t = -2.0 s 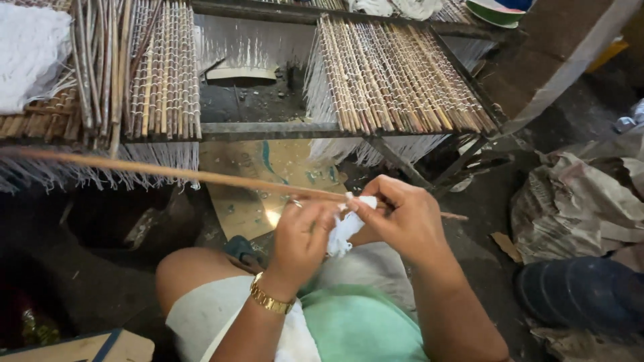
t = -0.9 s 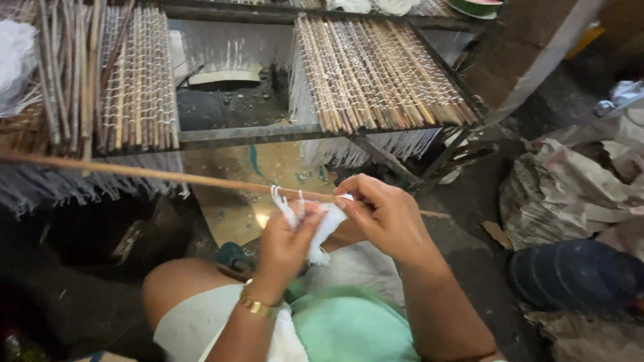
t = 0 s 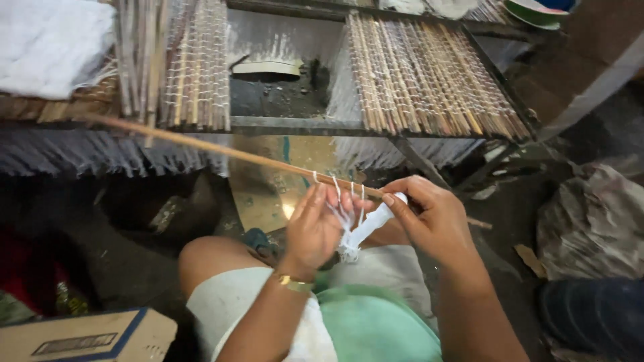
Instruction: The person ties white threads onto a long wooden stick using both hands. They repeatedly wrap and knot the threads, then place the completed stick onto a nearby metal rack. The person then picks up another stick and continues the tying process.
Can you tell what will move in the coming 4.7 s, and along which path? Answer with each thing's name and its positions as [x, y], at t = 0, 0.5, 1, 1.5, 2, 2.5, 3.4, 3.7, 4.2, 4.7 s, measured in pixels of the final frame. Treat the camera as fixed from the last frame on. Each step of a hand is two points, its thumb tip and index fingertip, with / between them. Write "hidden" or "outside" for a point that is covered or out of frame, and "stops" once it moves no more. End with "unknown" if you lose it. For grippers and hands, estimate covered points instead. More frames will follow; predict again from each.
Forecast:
brown wooden stick: [290, 169] [341, 175] [384, 133] [388, 101] [283, 172] [266, 163] [239, 147] [244, 152] [243, 147] [248, 151]
small bundle of white threads: [370, 223] [384, 218] [421, 196] [448, 171] [362, 236] [381, 225] [377, 221] [374, 227] [379, 218] [379, 217]
left hand: [316, 184]/[331, 204] [213, 173]/[223, 167] [221, 173]/[244, 190] [290, 199]/[295, 204] [340, 186]/[351, 180] [380, 226]/[381, 218] [380, 212]/[368, 207] [349, 193]/[357, 196] [383, 216]/[386, 206] [373, 211]/[373, 206]
right hand: [385, 199]/[386, 200] [405, 195]/[408, 199] [461, 149]/[467, 147] [476, 126]/[485, 122] [409, 202]/[399, 194] [408, 208]/[394, 201] [390, 201]/[393, 201] [390, 203]/[395, 202] [386, 210]/[389, 207] [403, 197]/[395, 204]

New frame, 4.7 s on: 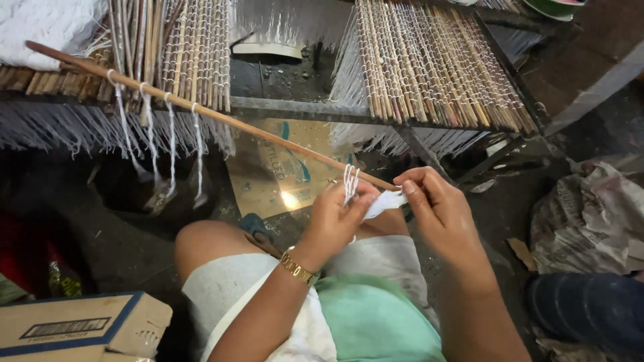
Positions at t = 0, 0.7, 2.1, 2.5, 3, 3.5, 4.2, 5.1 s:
brown wooden stick: [252, 131] [254, 143] [261, 140] [284, 143] [276, 145] [303, 149] [330, 108] [220, 144]
small bundle of white threads: [383, 203] [381, 207] [381, 213] [380, 218] [383, 222] [376, 219] [411, 187] [373, 205]
left hand: [377, 198]/[376, 192] [380, 200]/[375, 199] [382, 204]/[380, 195] [354, 189]/[354, 179] [319, 167]/[329, 186] [225, 154]/[236, 148] [306, 174]/[307, 174] [366, 191]/[365, 189]
right hand: [409, 184]/[399, 191] [396, 196]/[397, 192] [388, 190]/[402, 196] [401, 194]/[414, 196] [400, 195]/[412, 197] [400, 185]/[410, 194] [432, 150]/[440, 145] [388, 189]/[391, 182]

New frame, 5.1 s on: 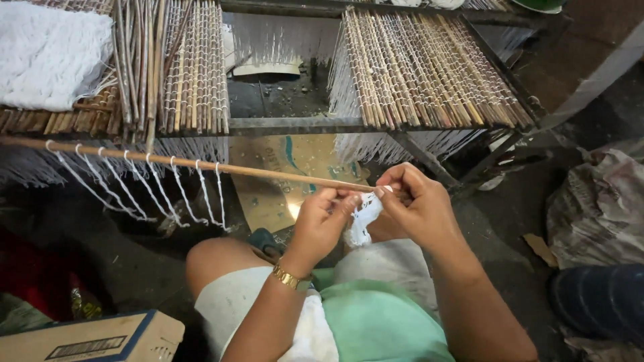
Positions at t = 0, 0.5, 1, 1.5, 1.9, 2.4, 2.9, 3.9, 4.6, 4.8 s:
brown wooden stick: [216, 167] [205, 145] [209, 139] [210, 138] [207, 142] [211, 138] [206, 123] [276, 86] [206, 140] [202, 144]
small bundle of white threads: [366, 213] [366, 212] [370, 206] [361, 215] [362, 216] [368, 212] [364, 216] [396, 181] [369, 207] [375, 204]
left hand: [358, 200]/[358, 198] [369, 211]/[348, 211] [365, 201]/[362, 202] [349, 192]/[351, 195] [358, 193]/[356, 205] [310, 174]/[320, 181] [307, 172]/[315, 189] [309, 191]/[317, 192] [347, 186]/[355, 186] [381, 209]/[376, 198]
right hand: [379, 197]/[382, 189] [384, 186]/[375, 185] [384, 191]/[377, 188] [397, 189]/[382, 185] [395, 191]/[380, 189] [385, 193]/[381, 192] [377, 189]/[374, 186] [431, 137]/[425, 131] [394, 186]/[381, 181] [391, 185]/[378, 180]

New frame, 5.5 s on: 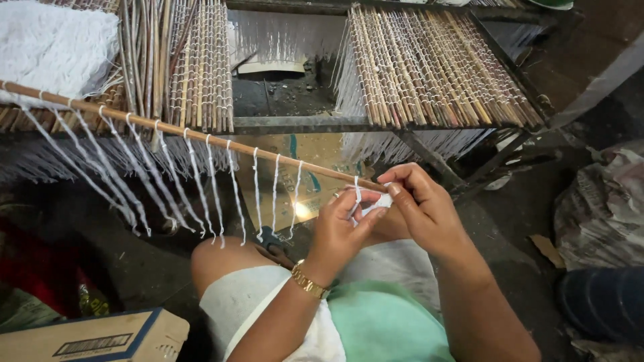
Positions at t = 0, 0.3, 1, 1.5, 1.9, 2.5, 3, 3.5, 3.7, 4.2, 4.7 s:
brown wooden stick: [206, 138] [201, 138] [205, 171] [215, 178] [235, 179] [245, 159] [214, 163] [215, 148] [223, 142] [218, 105] [214, 99]
small bundle of white threads: [378, 204] [377, 208] [371, 210] [520, 242] [474, 245] [398, 252] stops
left hand: [385, 210]/[379, 196] [370, 200]/[375, 199] [309, 181]/[322, 179] [310, 182]/[322, 180] [327, 192]/[337, 195] [376, 213]/[375, 194] [353, 193]/[364, 192] [336, 180]/[366, 203] [330, 185]/[351, 199] [351, 189]/[367, 199] [336, 183]/[361, 183]
right hand: [393, 184]/[382, 181] [391, 188]/[380, 181] [427, 193]/[412, 188] [449, 223]/[434, 212] [379, 222]/[375, 221] [399, 196]/[385, 191] [385, 201]/[386, 199] [392, 196]/[387, 191] [400, 193]/[384, 184] [409, 191]/[383, 165] [414, 191]/[385, 169]

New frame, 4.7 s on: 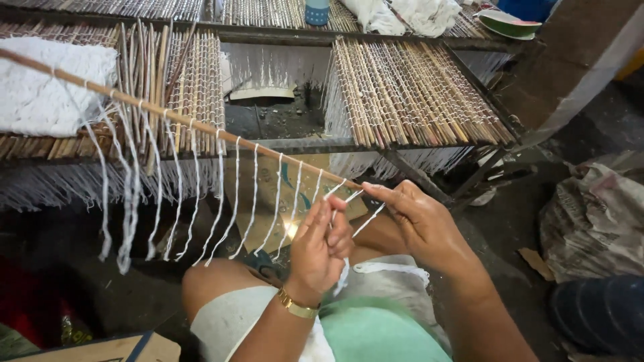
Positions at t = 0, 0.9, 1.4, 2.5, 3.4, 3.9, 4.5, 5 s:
brown wooden stick: [206, 128] outside [293, 36] hidden hidden hidden hidden hidden
pale yellow wooden stick: hidden hidden hidden hidden [297, 112] [512, 257] [513, 266] [502, 259]
small bundle of white threads: [390, 268] [390, 268] [390, 268] [390, 268] [390, 268] [405, 263] [409, 260] [413, 256]
left hand: [322, 202]/[347, 203] [305, 241]/[309, 254] [316, 245]/[315, 251] [315, 250]/[319, 255] [326, 262]/[334, 254] [367, 272]/[369, 265] [374, 270]/[373, 267] [371, 257]/[373, 253]
right hand: [395, 208]/[367, 188] outside [361, 70]/[352, 66] [172, 138]/[170, 126] [336, 158]/[323, 149] [601, 257]/[619, 258] [595, 267]/[617, 260] [582, 262]/[603, 263]

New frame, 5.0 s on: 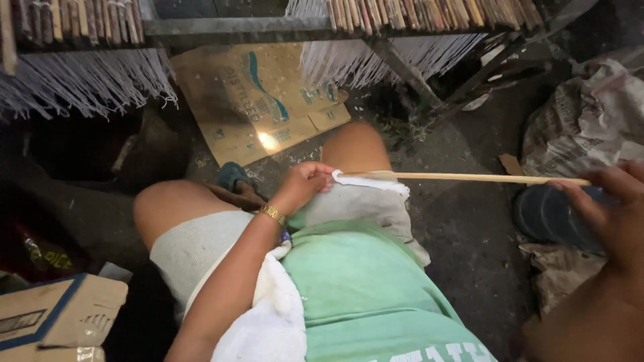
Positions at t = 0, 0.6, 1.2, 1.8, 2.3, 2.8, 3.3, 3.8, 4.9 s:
pale yellow wooden stick: [473, 178] [300, 140] [253, 132] [196, 145] [223, 120] [202, 119] [204, 113] [237, 103] [233, 117]
small bundle of white threads: [369, 183] [286, 177] [359, 179] [357, 176] [349, 178] [347, 186] [355, 175] [328, 189] [344, 182]
left hand: [330, 177]/[334, 173] [361, 159]/[351, 147] [165, 129]/[190, 121] [347, 165]/[354, 159] [341, 166]/[349, 164] [354, 173]/[353, 170] [349, 170]/[351, 165] [279, 133]/[284, 125] [353, 174]/[354, 163]
right hand: [558, 182]/[580, 183] [408, 177]/[398, 162] [375, 147]/[378, 140] [378, 144]/[365, 149] [387, 150]/[367, 146] [361, 163]/[359, 157] [358, 164]/[368, 160] [368, 153]/[378, 159] [361, 142]/[355, 145]

